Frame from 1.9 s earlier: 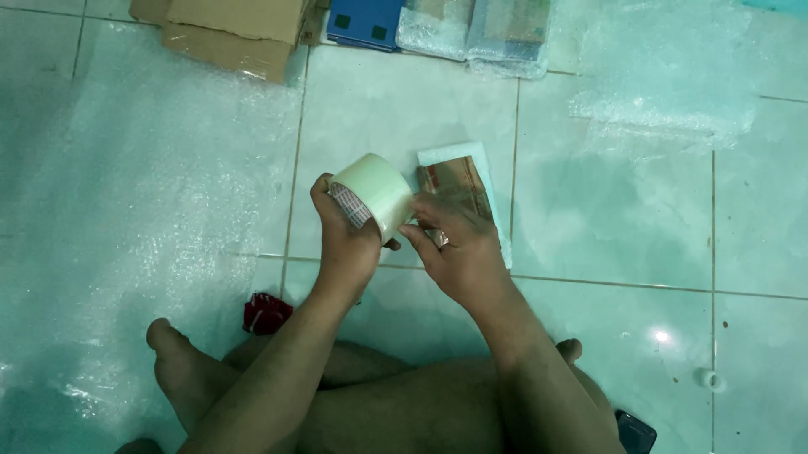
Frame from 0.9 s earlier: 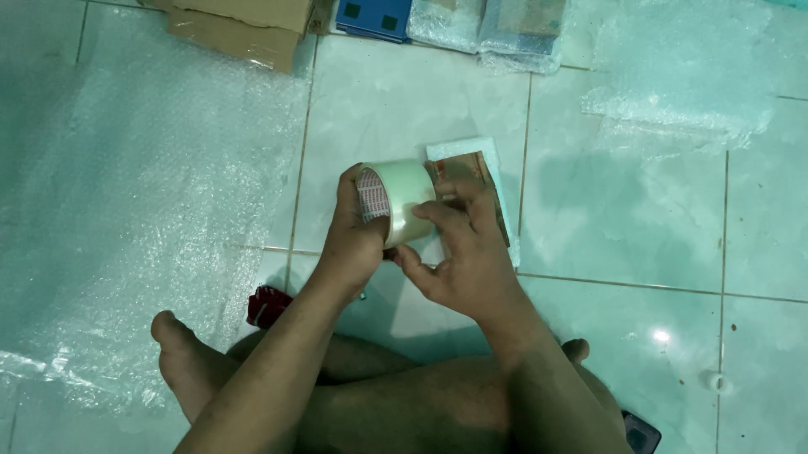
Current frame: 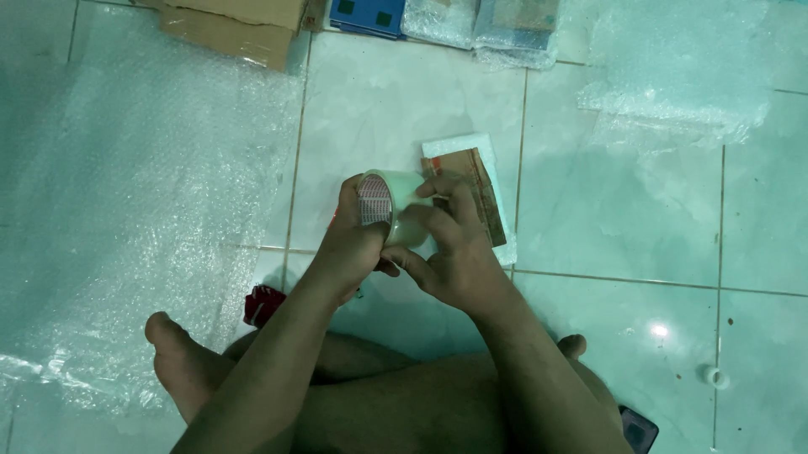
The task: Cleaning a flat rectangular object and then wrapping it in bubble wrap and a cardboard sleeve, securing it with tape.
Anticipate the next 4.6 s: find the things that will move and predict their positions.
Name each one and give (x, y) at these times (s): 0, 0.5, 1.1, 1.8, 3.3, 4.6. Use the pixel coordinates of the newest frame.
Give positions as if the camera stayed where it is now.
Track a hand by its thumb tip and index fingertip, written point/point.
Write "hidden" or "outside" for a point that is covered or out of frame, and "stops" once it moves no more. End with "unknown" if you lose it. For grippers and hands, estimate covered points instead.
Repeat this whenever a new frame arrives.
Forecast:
roll of clear packing tape: (395, 208) (389, 207) (390, 212) (393, 210) (403, 253) (422, 206)
left hand: (379, 224)/(376, 179) (381, 211)/(364, 178) (386, 222)/(365, 185) (378, 225)/(374, 180) (394, 242)/(413, 191) (435, 263)/(417, 246)
right hand: (379, 252)/(401, 213) (381, 246)/(398, 208) (378, 246)/(395, 219) (379, 249)/(396, 221) (463, 257)/(437, 234) (424, 252)/(453, 188)

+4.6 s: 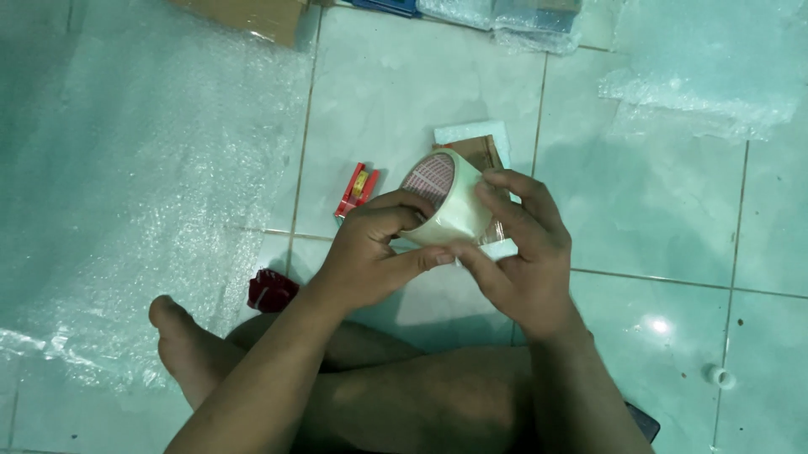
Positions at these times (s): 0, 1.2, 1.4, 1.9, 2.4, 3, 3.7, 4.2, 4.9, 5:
roll of clear packing tape: (444, 199) (427, 181) (426, 190) (426, 188) (418, 184) (426, 191) (427, 186) (418, 179) stops
left hand: (455, 260)/(436, 241) (444, 227)/(437, 199) (443, 236)/(447, 209) (437, 234)/(443, 214) (427, 230)/(433, 220) (441, 226)/(441, 224) (438, 220)/(443, 229) (435, 217)/(442, 220) (425, 227)/(433, 225) (421, 228)/(430, 222)
right hand: (444, 248)/(479, 183) (450, 221)/(458, 196) (443, 230)/(452, 209) (442, 230)/(441, 205) (434, 227)/(429, 195) (438, 217)/(427, 200) (444, 211)/(427, 199) (444, 208)/(422, 197) (431, 217)/(425, 199) (424, 218)/(422, 205)

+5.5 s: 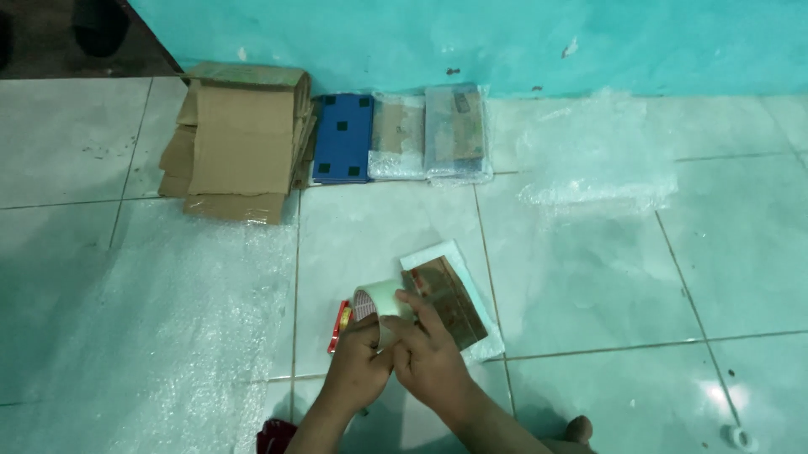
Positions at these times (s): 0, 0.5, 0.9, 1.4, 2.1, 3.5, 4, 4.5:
left hand: (392, 346)/(401, 338) (390, 332)/(399, 338) (395, 326)/(391, 354) (402, 331)/(388, 350) (408, 330)/(403, 340) (402, 329)/(388, 317) (391, 317)/(397, 310) (382, 311)/(391, 311)
right hand: (400, 337)/(385, 316) (402, 322)/(389, 312) (391, 312)/(383, 304) (388, 312)/(389, 307) (409, 305)/(410, 302) (409, 305)/(413, 319) (404, 311)/(403, 312) (401, 325)/(397, 295)

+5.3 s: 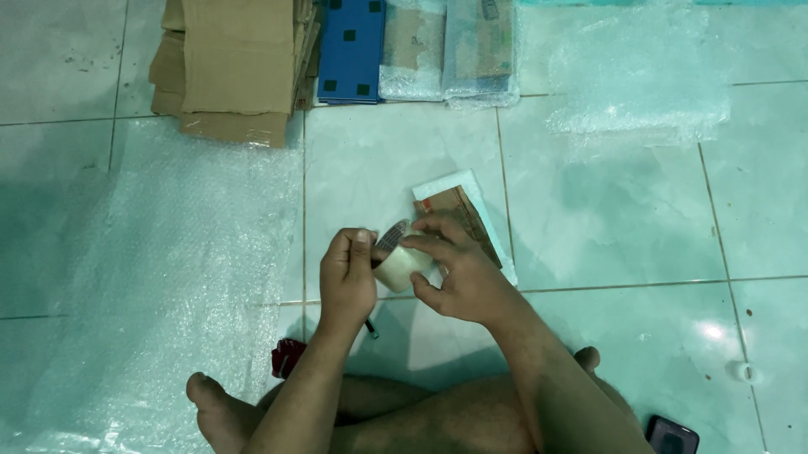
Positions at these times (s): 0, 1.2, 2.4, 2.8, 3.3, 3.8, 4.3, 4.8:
left hand: (358, 232)/(380, 240) (374, 238)/(372, 220) (380, 242)/(375, 219) (391, 252)/(379, 221) (394, 257)/(393, 231) (394, 259)/(396, 237) stops
right hand: (411, 274)/(398, 241) (407, 256)/(408, 238) (417, 259)/(400, 247) (433, 253)/(411, 247) stops

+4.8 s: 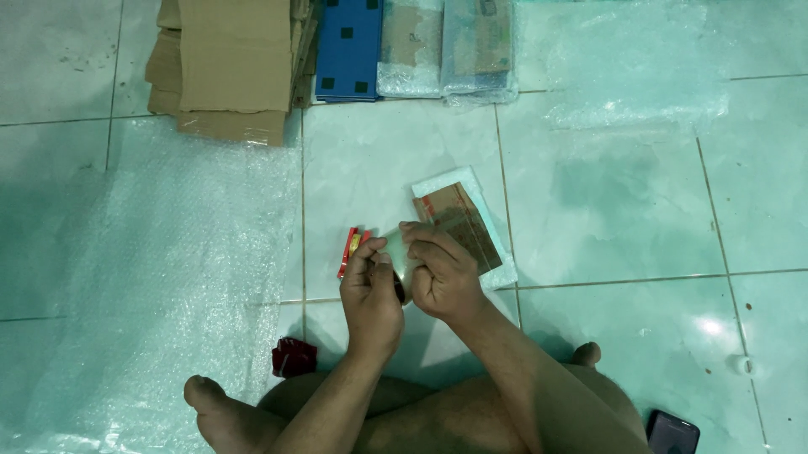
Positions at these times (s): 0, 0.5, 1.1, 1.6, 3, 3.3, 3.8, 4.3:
roll of clear packing tape: (403, 261) (401, 259) (389, 251) (388, 252) (398, 255) stops
left hand: (385, 261)/(389, 241) (377, 257)/(383, 236) (376, 253)/(383, 234) (381, 252)/(391, 235) (414, 278)/(411, 229) (416, 275)/(409, 226) (418, 273)/(403, 230) (422, 277)/(409, 236)
right hand: (423, 251)/(404, 254) (427, 254)/(403, 237) (411, 254)/(401, 239) (399, 251)/(407, 252) (405, 256)/(409, 252) (410, 252)/(411, 248) (421, 251)/(420, 238) (419, 246)/(415, 240)

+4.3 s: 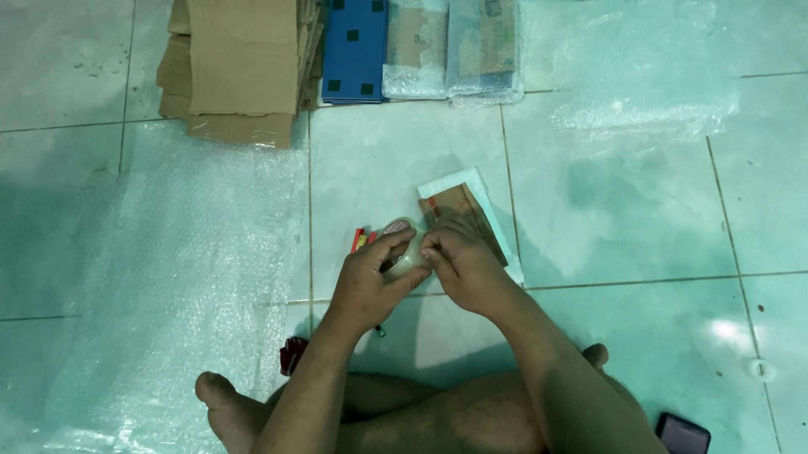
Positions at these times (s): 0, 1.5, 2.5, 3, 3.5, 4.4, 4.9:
roll of clear packing tape: (404, 251) (403, 270) (462, 262) (590, 230) (597, 223) outside outside
flat bubble-wrapped package with cardboard sleeve: (470, 228) (470, 228) (470, 228) (472, 243) (467, 244) (305, 432) outside
left hand: (425, 274)/(412, 233) (410, 249)/(413, 264) (453, 257)/(446, 230) (479, 259)/(502, 233) (477, 268)/(481, 250) (334, 436)/(328, 411) outside
right hand: (421, 243)/(418, 237) (427, 262)/(419, 236) (494, 215)/(491, 218) (680, 183)/(663, 179) (682, 175)/(661, 171) outside outside

